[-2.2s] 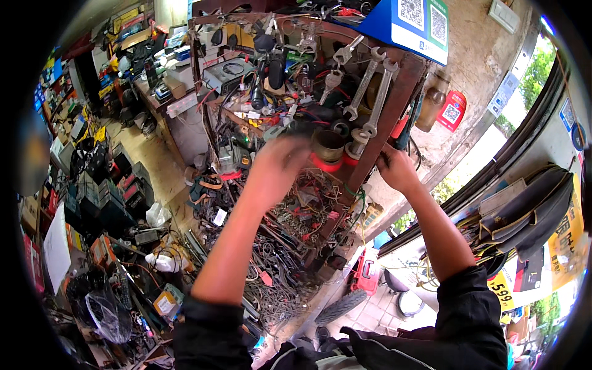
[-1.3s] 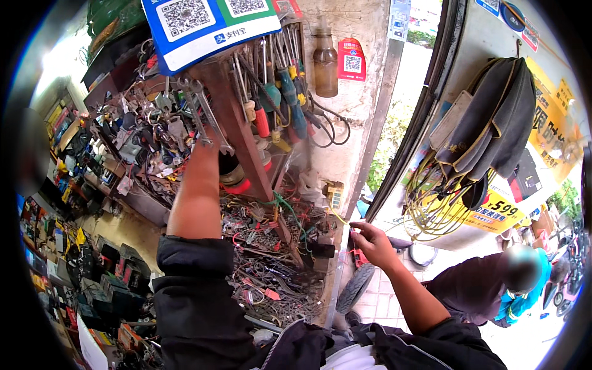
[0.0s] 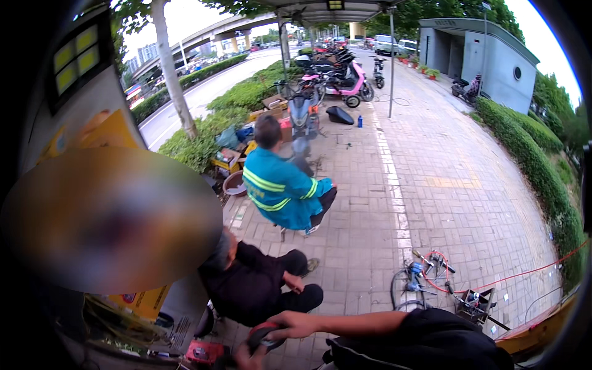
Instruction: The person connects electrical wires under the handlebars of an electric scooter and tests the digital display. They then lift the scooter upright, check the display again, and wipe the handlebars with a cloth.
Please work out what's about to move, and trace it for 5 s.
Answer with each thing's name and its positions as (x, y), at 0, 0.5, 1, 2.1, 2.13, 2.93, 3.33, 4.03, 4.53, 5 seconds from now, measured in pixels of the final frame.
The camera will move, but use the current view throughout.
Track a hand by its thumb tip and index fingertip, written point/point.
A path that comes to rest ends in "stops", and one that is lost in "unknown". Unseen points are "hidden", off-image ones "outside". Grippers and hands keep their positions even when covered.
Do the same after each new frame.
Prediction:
red and black tape roll: (265, 337) (376, 241) (383, 174) (355, 116) (355, 115) (335, 105) (332, 105) (324, 108) (328, 111) (334, 127)
left hand: (272, 340)/(264, 337) (371, 243)/(367, 241) (382, 173)/(380, 176) (355, 115)/(352, 119) (354, 113)/(351, 117) (335, 104)/(333, 105) (332, 105)/(330, 108) (324, 107)/(321, 109) (323, 117)/(322, 121) (367, 128)/(369, 131)
right hand: (275, 337)/(271, 332) (381, 240)/(379, 240) (389, 174)/(387, 176) (359, 115)/(359, 118) (359, 113)/(359, 116) (335, 105)/(334, 106) (331, 103)/(328, 106) (326, 106)/(324, 109) (331, 110)/(331, 110) (334, 127)/(335, 128)

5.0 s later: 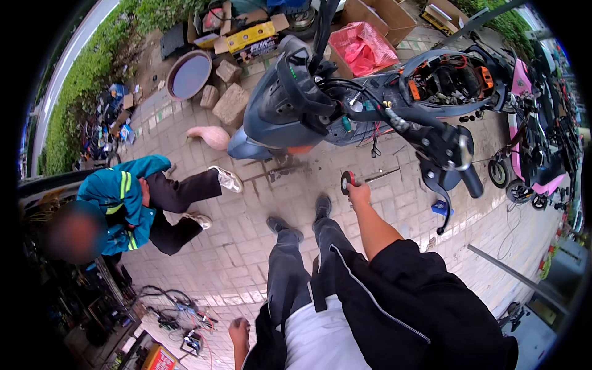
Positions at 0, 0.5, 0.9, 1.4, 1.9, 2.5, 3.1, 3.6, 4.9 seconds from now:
left hand: (244, 318)/(243, 317) (275, 336)/(276, 337) (246, 311)/(253, 312) (245, 304)/(254, 307) (212, 282)/(219, 284) (181, 252)/(187, 255) (106, 163)/(110, 167) (94, 98)/(94, 101) (188, 41)/(195, 48)
right hand: (347, 185)/(351, 185) (324, 160)/(333, 152) (305, 185)/(288, 194) (264, 149)/(221, 170) (235, 99)/(222, 116) (161, 54)/(155, 67) outside/(164, 7) (170, 24)/(165, 29) (207, 74)/(207, 77)

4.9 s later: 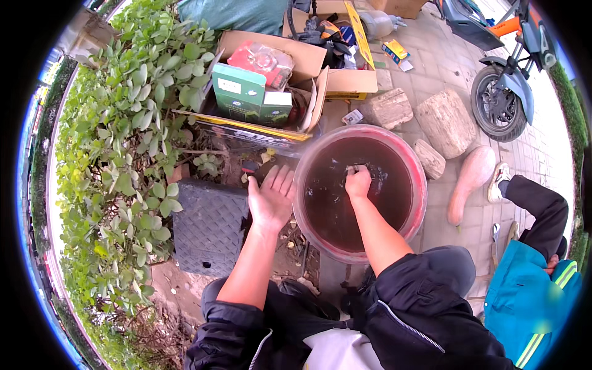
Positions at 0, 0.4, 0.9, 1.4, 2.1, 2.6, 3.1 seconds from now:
left hand: (250, 176)/(278, 166) (261, 166)/(279, 161) (259, 170)/(277, 163) (253, 171)/(270, 162) (220, 167)/(231, 163) (234, 159)/(256, 152) (217, 175)/(233, 161)
right hand: (348, 165)/(352, 167) (260, 163)/(253, 180) (265, 151)/(259, 159) (260, 157)/(252, 165) (213, 188)/(208, 193) (343, 186)/(338, 190) (222, 188)/(226, 174)

